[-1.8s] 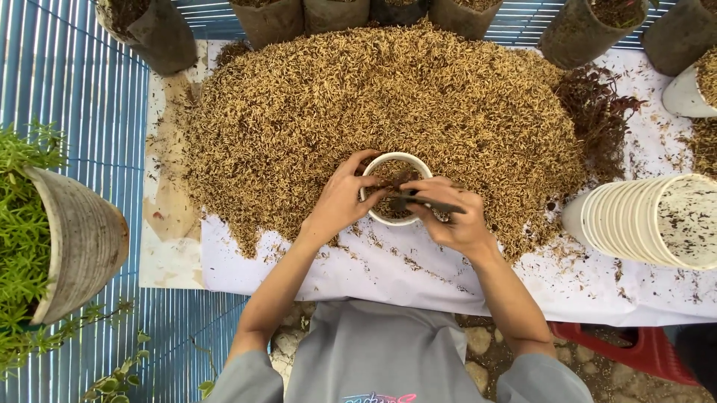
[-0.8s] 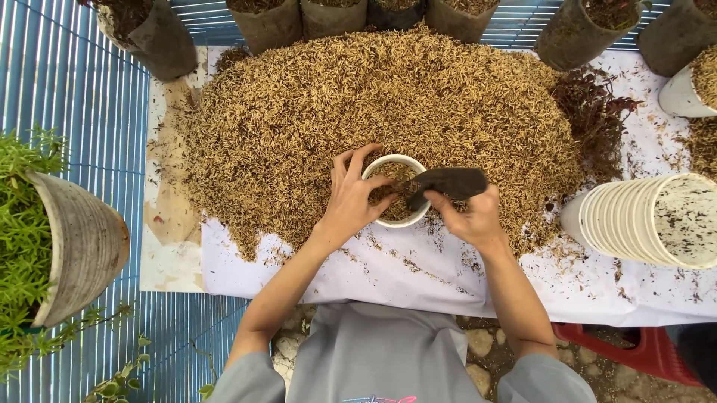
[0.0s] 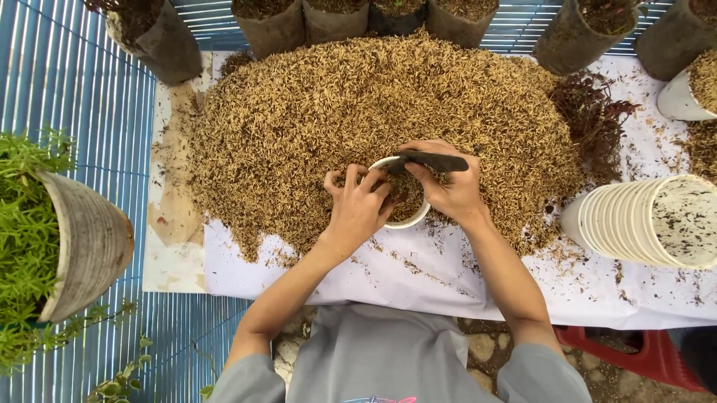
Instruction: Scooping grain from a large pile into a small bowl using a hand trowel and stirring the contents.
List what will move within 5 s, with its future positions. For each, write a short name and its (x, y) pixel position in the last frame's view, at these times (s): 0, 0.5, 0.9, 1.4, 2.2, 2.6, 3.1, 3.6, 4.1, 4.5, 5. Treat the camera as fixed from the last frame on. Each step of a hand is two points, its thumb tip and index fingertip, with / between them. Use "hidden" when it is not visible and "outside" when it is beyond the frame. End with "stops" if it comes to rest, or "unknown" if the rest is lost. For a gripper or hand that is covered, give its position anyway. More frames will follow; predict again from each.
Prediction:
black hand trowel: (428, 161) (441, 175) (459, 89) (390, 73) (443, 126) (433, 123) (438, 122) (440, 138) (434, 155) (439, 156) (457, 166)
left hand: (388, 203)/(385, 194) (386, 196)/(387, 192) (392, 199)/(389, 189) (407, 206)/(386, 166) (369, 136)/(339, 96) (388, 131)/(383, 96) (396, 119)/(397, 94) (389, 182)/(390, 136) (381, 173)/(380, 170) (387, 183)/(403, 158) (402, 202)/(399, 171)
right hand: (406, 159)/(403, 150) (427, 177)/(424, 168) (466, 113)/(467, 100) (414, 70)/(398, 67) (464, 129)/(462, 144) (442, 139)/(449, 138) (442, 132)/(445, 139) (458, 152)/(453, 150) (452, 167)/(452, 165) (457, 170)/(459, 168) (478, 181)/(474, 183)

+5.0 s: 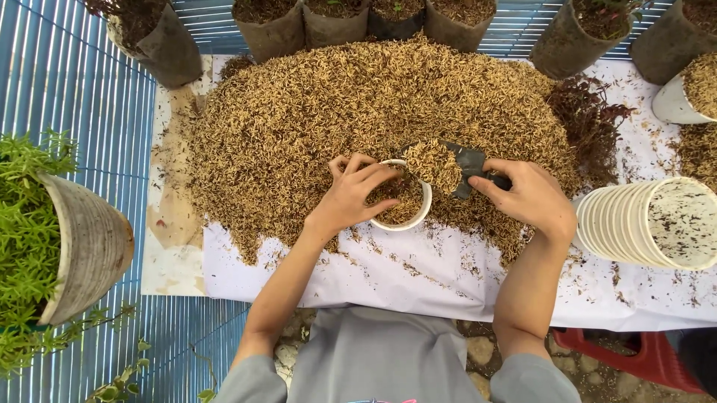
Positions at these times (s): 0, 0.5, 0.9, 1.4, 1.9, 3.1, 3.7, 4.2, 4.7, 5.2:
black hand trowel: (457, 168) (449, 170) (439, 180) (435, 140) (443, 158) (445, 184) (452, 167) (435, 155) (446, 180) (431, 214)
left hand: (403, 204)/(399, 173) (403, 191)/(400, 174) (390, 203)/(400, 189) (396, 206)/(396, 178) (391, 204)/(373, 196) (384, 203)/(384, 188) (384, 203)/(386, 193) (393, 210)/(398, 189) (397, 220)/(386, 180) (385, 198)/(387, 194)
right hand: (478, 183)/(474, 184) (471, 187)/(469, 182) (464, 193)/(465, 187) (450, 166)/(451, 161) (412, 158)/(417, 150) (420, 191)/(418, 185) (423, 173)/(420, 171) (414, 159)/(411, 155) (426, 181)/(423, 175) (409, 208)/(408, 204)

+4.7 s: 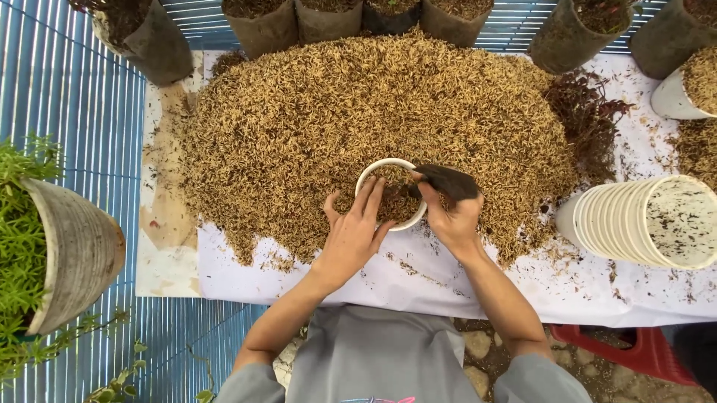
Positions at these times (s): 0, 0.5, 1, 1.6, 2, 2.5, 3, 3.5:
black hand trowel: (443, 181) (428, 215) (406, 210) (424, 219) (447, 199) (443, 172) (413, 167) (398, 160)
left hand: (393, 221)/(382, 181) (381, 198)/(384, 194) (355, 168)/(369, 157) (369, 187)/(375, 171) (390, 201)/(390, 191) (389, 206)/(389, 198) (391, 212)/(389, 204) (392, 213)/(388, 199)
right hand: (422, 182)/(419, 176) (405, 209)/(404, 205) (381, 205)/(384, 205) (400, 215)/(399, 215) (423, 197)/(424, 195) (413, 178)/(416, 173) (392, 173)/(393, 168) (385, 170)/(382, 158)

